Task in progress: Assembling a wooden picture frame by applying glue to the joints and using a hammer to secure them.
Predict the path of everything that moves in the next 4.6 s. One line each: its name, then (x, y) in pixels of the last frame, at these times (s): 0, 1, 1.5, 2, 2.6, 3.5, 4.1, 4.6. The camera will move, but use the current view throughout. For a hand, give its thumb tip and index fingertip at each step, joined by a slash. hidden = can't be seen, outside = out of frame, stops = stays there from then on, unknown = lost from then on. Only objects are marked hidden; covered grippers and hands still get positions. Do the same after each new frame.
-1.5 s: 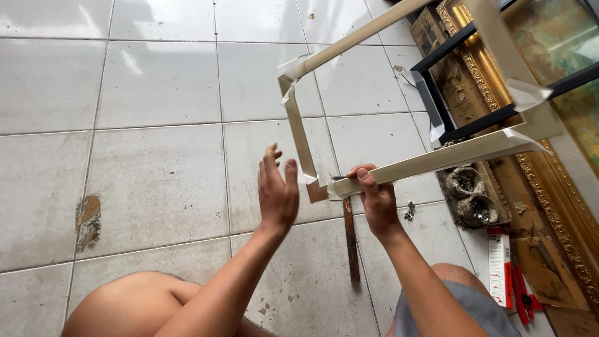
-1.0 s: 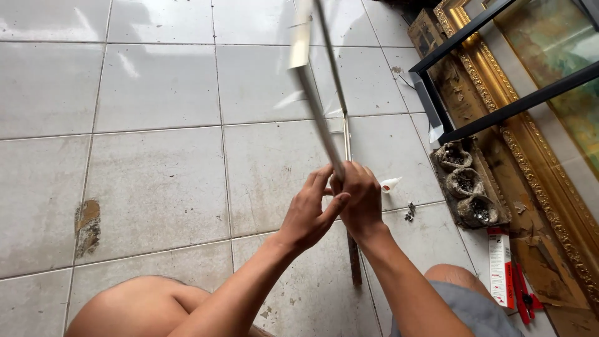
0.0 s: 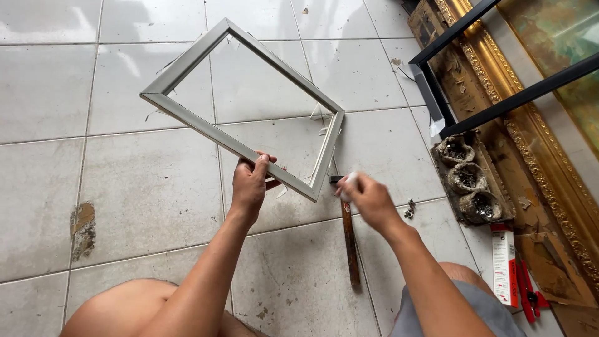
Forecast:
light grey wooden picture frame: (251, 108) (252, 117) (251, 117) (251, 117) (252, 117) (290, 77) (309, 167) (309, 126)
small white glue bottle: (348, 183) (336, 199) (336, 199) (338, 201) (339, 201) (389, 187) stops
left hand: (266, 155)/(268, 157) (264, 157)/(263, 159) (263, 156)/(263, 158) (265, 156)/(264, 159) (264, 157)/(264, 159) (232, 168)/(236, 154) (240, 190)/(210, 158) (257, 183)/(275, 179)
right hand: (340, 179)/(339, 185) (328, 205)/(327, 207) (327, 203)/(328, 208) (330, 208)/(331, 213) (331, 208)/(331, 212) (420, 175)/(427, 162) (399, 171)/(379, 167) (321, 216)/(321, 181)

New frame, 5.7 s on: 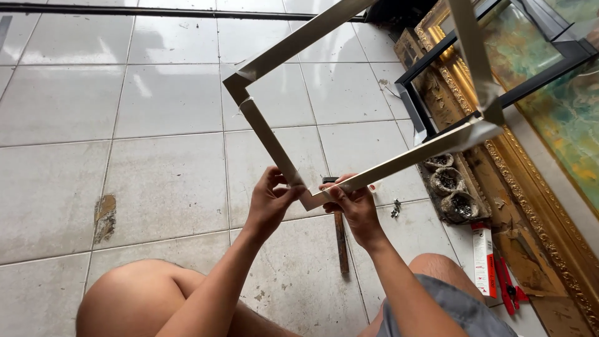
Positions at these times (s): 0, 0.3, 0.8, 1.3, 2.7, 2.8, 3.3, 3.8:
light grey wooden picture frame: (365, 94) (371, 97) (408, 121) (416, 149) (412, 195) stops
small white glue bottle: (373, 188) (373, 188) (373, 188) (373, 188) (317, 196) stops
left hand: (305, 189)/(293, 171) (302, 179)/(294, 167) (308, 199)/(290, 154) (304, 200)/(302, 178) stops
right hand: (333, 186)/(337, 183) (328, 188)/(332, 183) (324, 190)/(326, 188) (308, 212)/(308, 187) (307, 198)/(306, 196) stops

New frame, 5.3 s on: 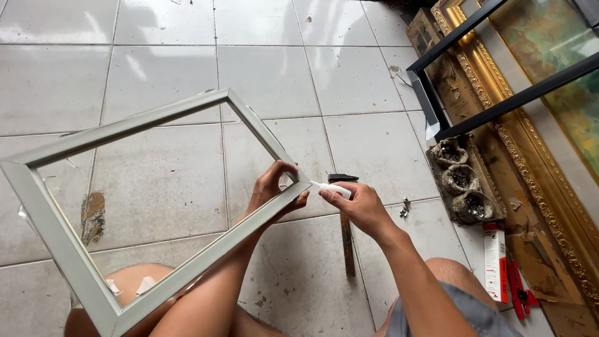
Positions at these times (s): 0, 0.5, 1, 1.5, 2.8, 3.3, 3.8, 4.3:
light grey wooden picture frame: (159, 197) (158, 193) (158, 194) (159, 194) (187, 157) (345, 81) (279, 66) (254, 82)
small white glue bottle: (335, 190) (331, 190) (331, 191) (332, 190) (379, 184) stops
left hand: (308, 193)/(296, 174) (311, 196)/(299, 174) (310, 196)/(299, 174) (310, 197)/(298, 174) (315, 208)/(307, 185) (314, 212)/(301, 169) (252, 123)/(257, 122) (227, 131)/(225, 121)
right hand: (321, 193)/(321, 193) (319, 194)/(320, 196) (320, 195)/(321, 197) (320, 195)/(322, 197) (381, 196)/(402, 175) (318, 173)/(310, 174) (328, 157)/(312, 163) (250, 260)/(236, 231)

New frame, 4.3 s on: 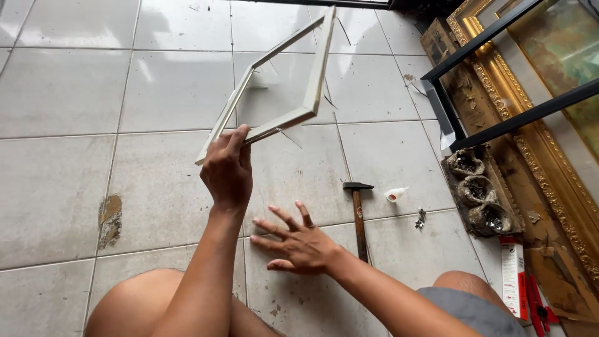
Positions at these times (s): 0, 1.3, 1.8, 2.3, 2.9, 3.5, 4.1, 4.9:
light grey wooden picture frame: (276, 89) (285, 131) (278, 125) (284, 132) stops
small metal nail: hidden hidden hidden hidden hidden hidden (403, 222) (300, 193)
left hand: (249, 138)/(248, 128) (249, 191)/(224, 167) (271, 172)/(271, 187) (279, 178)/(289, 211) (361, 291)/(363, 258) (312, 241)/(307, 218) (305, 230)/(303, 205) (307, 234)/(302, 205)
right hand: (266, 267)/(253, 237) (316, 186)/(314, 196) (282, 224)/(284, 199) (367, 219)/(366, 216) (423, 226)/(420, 225) (427, 223)/(423, 220) (407, 229)/(405, 221) (304, 196)/(302, 193)

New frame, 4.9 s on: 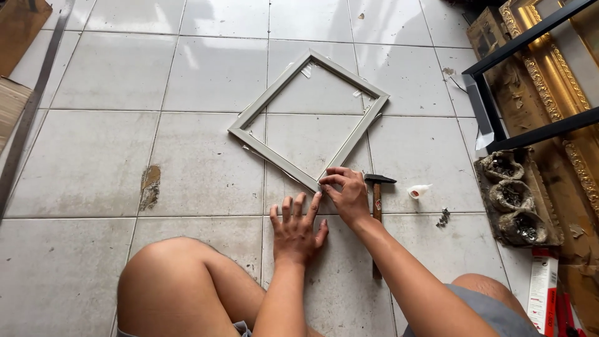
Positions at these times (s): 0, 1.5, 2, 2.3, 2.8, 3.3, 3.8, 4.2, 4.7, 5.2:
hammer with wooden handle: (377, 213) (359, 202) (339, 213) (340, 214) (341, 210) (338, 210) (339, 212) (376, 229) stops
right hand: (323, 185)/(321, 182) (355, 211)/(356, 188) (336, 218)/(326, 189) (334, 220)/(326, 190) (337, 216)/(334, 184) (333, 217)/(327, 184) (334, 220)/(327, 189) (374, 209)/(378, 201) (450, 218)/(451, 212) (454, 216)/(452, 213)

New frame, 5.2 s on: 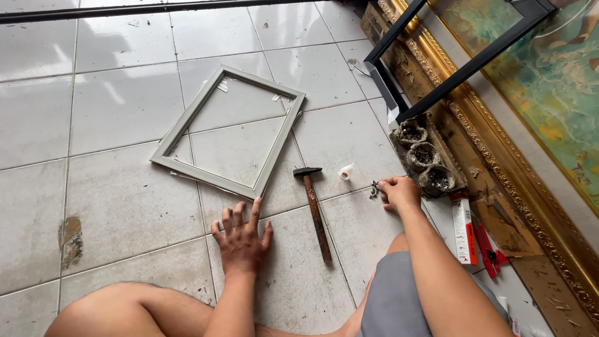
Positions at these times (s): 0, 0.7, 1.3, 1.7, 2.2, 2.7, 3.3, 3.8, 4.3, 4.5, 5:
hammer with wooden handle: (315, 214) (315, 214) (315, 214) (315, 214) (315, 214) (323, 216) (273, 213) (272, 218) (271, 210) (272, 210) (272, 215)
small metal nail: hidden hidden (280, 188) (255, 192) (253, 193) (254, 196) (254, 196) hidden hidden hidden hidden
right hand: (381, 186)/(381, 184) (375, 182)/(373, 182) (281, 189)/(280, 184) (259, 190)/(249, 177) (258, 193)/(252, 172) (315, 215)/(323, 190) (276, 220)/(265, 192) (275, 225)/(259, 199) (274, 220)/(263, 191) (274, 219)/(261, 190) (273, 224)/(262, 195)

